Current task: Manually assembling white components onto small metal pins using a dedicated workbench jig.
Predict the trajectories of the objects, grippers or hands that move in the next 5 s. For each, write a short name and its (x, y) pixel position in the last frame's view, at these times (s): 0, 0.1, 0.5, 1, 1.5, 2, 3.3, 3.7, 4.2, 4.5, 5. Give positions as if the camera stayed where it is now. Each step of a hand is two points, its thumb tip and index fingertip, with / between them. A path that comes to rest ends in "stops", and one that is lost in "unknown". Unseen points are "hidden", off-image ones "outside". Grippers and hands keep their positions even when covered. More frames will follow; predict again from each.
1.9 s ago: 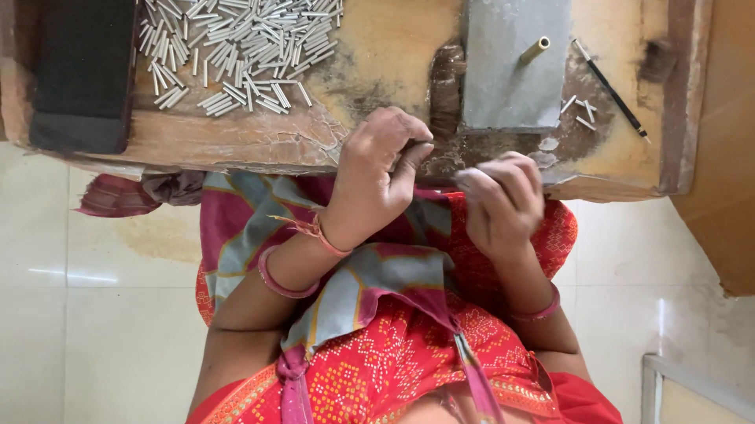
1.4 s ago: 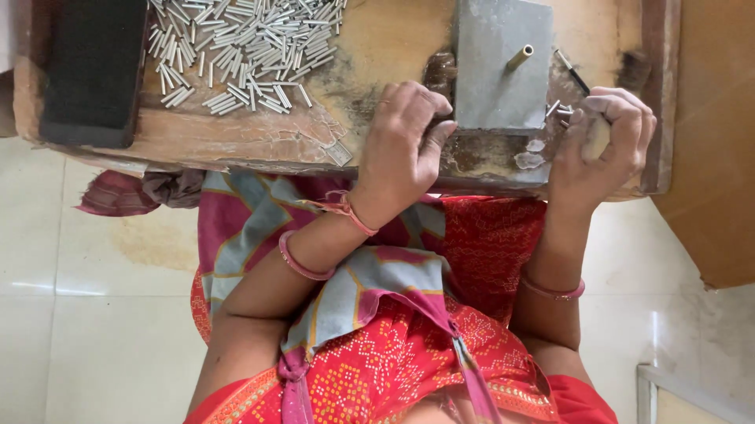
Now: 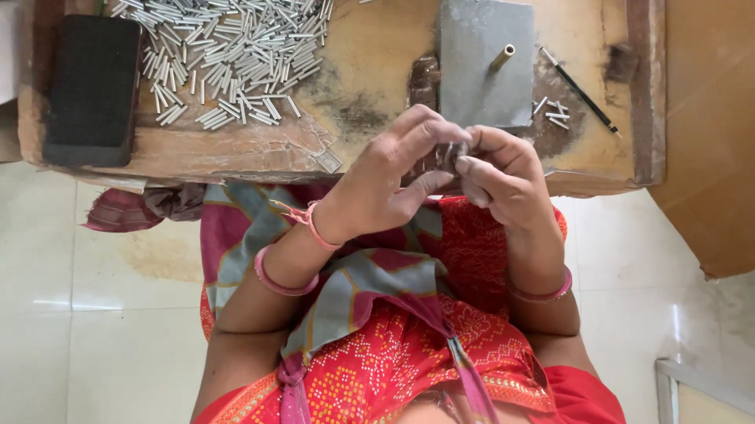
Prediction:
small white pin: (294, 106) (294, 106) (294, 106) (345, 116) (401, 128) (456, 155) (456, 186) (461, 191) (468, 197) (476, 203) (473, 210)
left hand: (440, 167)/(455, 129) (451, 181)/(461, 160) (454, 176)/(446, 173) (309, 120)/(324, 90) (380, 144)/(397, 121) (447, 162)/(455, 150) (449, 190)/(439, 183) (453, 194)/(444, 186) (457, 194)/(452, 194) (466, 199)/(449, 205) (464, 204)/(449, 208)
right hand: (465, 157)/(458, 151) (470, 174)/(460, 165) (448, 191)/(462, 173) (452, 163)/(454, 160) (450, 162)/(449, 159) (473, 148)/(466, 148) (474, 188)/(473, 183) (468, 190)/(472, 183) (474, 193)/(478, 183) (475, 199)/(485, 193) (474, 208)/(485, 203)

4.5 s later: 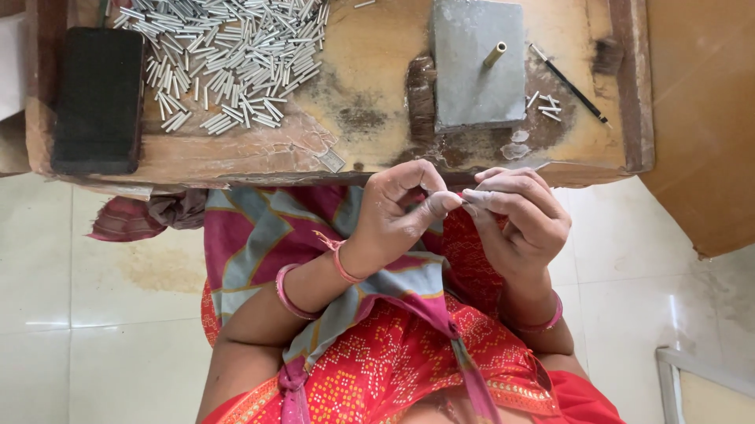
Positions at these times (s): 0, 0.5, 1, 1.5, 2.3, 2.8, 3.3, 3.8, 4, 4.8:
small white pin: (464, 199) (461, 204) (458, 181) (468, 174) (542, 98) hidden hidden hidden hidden hidden
left hand: (456, 199)/(440, 205) (454, 204)/(440, 208) (454, 186)/(440, 194) (424, 72)/(412, 79) (427, 45)/(427, 51) (377, 38)/(408, 43) (403, 123)/(404, 107) (427, 149)/(436, 108) (444, 163)/(449, 158) (437, 172)/(436, 165)
right hand: (463, 198)/(472, 191) (463, 206)/(473, 200) (456, 194)/(465, 173) (473, 170)/(472, 165) (541, 103)/(548, 96) (418, 121)/(415, 108) (420, 120)/(420, 108) (458, 138)/(455, 134) (459, 160)/(453, 156) (454, 168)/(457, 164)

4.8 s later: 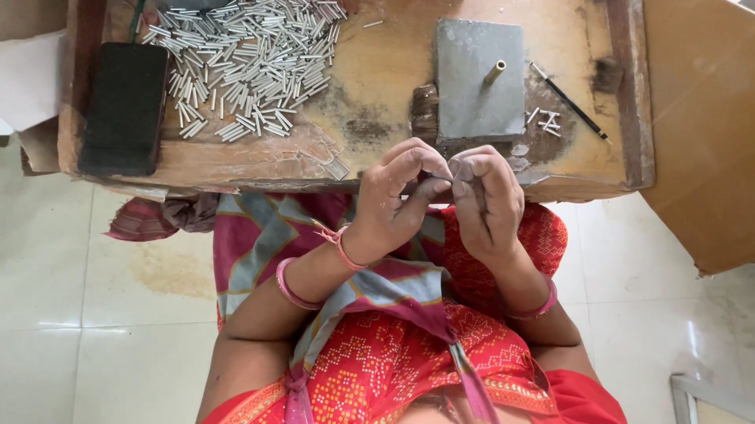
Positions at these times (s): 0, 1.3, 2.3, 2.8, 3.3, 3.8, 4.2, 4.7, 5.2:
small white pin: hidden hidden (464, 169) (467, 180) (470, 192) (466, 192) (468, 191) (379, 128) (379, 128)
left hand: (444, 181)/(443, 173) (318, 93)/(324, 81) (457, 179)/(468, 168) (472, 214)/(478, 194) (469, 200)/(460, 195) (466, 198)/(459, 192) (468, 198)/(462, 191) (462, 197)/(476, 174) (458, 185)/(460, 184)
right hand: (461, 177)/(464, 173) (450, 163)/(449, 158) (482, 173)/(473, 168) (487, 211)/(484, 191) (501, 199)/(500, 193) (484, 199)/(488, 193) (484, 197)/(488, 190) (486, 201)/(482, 192) (463, 209)/(477, 183)

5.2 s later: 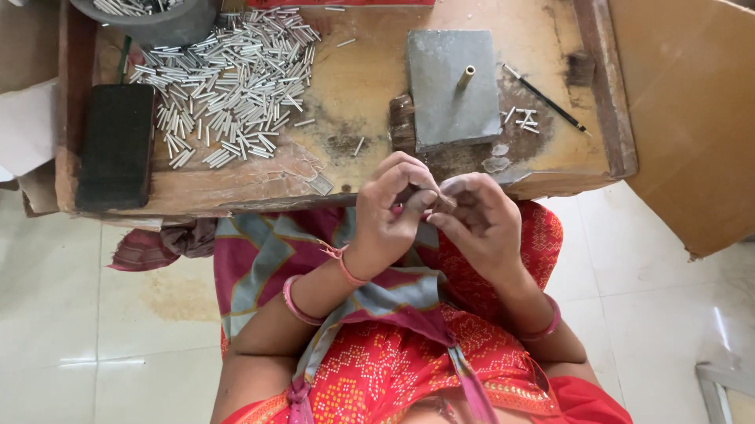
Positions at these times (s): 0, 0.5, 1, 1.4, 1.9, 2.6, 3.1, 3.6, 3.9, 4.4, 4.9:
brass tube: (465, 78) (465, 78) (455, 98) (442, 118) stops
left hand: (430, 191)/(430, 190) (437, 153)/(453, 124) (461, 111)/(453, 95) (439, 131)/(434, 120) (439, 137)/(433, 120) (442, 137)/(431, 126) (446, 168)/(437, 153) (413, 192)/(412, 182) (351, 160)/(340, 158) (396, 192)/(388, 188) (360, 153)/(357, 142)
right hand: (439, 214)/(450, 188) (476, 167)/(480, 168) (465, 159)/(467, 156) (461, 110)/(462, 109) (444, 126)/(445, 88) (450, 114)/(454, 110) (483, 150)/(476, 153) (439, 183)/(441, 178) (421, 159)/(424, 156) (393, 201)/(393, 182) (423, 196)/(427, 193)

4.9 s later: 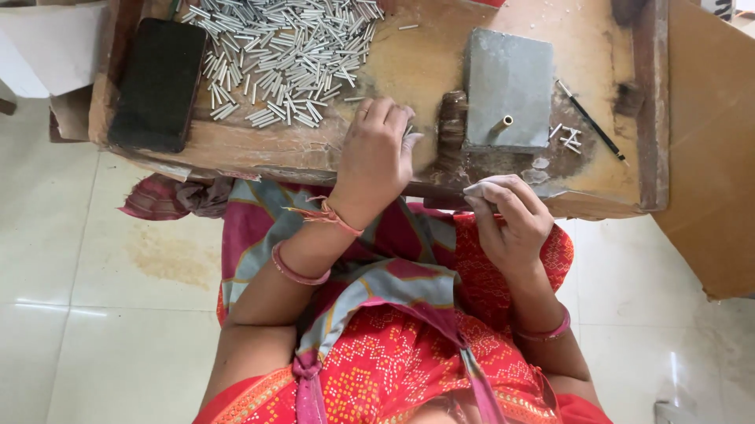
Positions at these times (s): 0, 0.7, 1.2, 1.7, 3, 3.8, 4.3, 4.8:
small white pin: (408, 131) (478, 188) (479, 196) (481, 204) (479, 216) (485, 219) (490, 221) (490, 215)
left hand: (412, 138)/(412, 126) (468, 189)/(478, 177) (470, 213)/(485, 195) (476, 211)/(472, 200) (475, 222)/(467, 214) (476, 216)/(472, 217) (481, 221)/(472, 217) (485, 213)/(474, 216)
right hand: (471, 192)/(477, 189) (498, 183)/(491, 182) (492, 218)/(483, 197) (506, 217)/(507, 206) (499, 221)/(498, 218) (493, 220)/(500, 209) (496, 220)/(507, 215) (492, 210)/(499, 210)

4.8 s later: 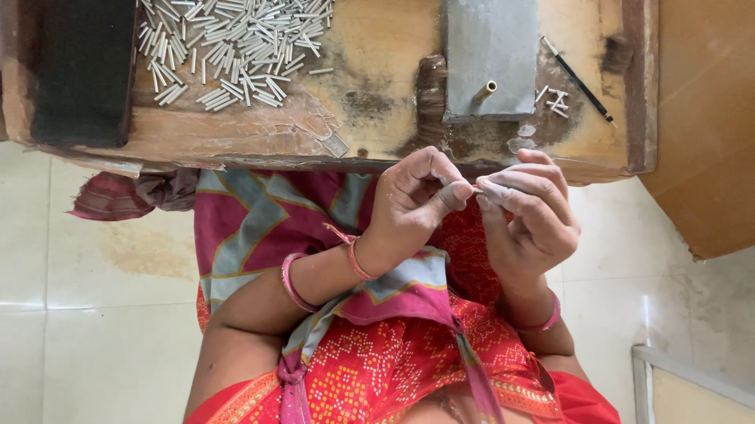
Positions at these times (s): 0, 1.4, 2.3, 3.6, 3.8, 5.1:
brass tube: (485, 92) (475, 69) (489, 47) (489, 47) (489, 47) (475, 74)
left hand: (471, 190)/(459, 194) (440, 3)/(442, 6) (411, 56)/(410, 46) (454, 169)/(445, 164) (464, 165)/(460, 162) (477, 95)/(467, 74)
right hand: (478, 187)/(486, 187) (472, 80)/(468, 67) (434, 71)/(430, 60) (455, 179)/(475, 153) (467, 168)/(479, 161) (492, 76)/(492, 64)

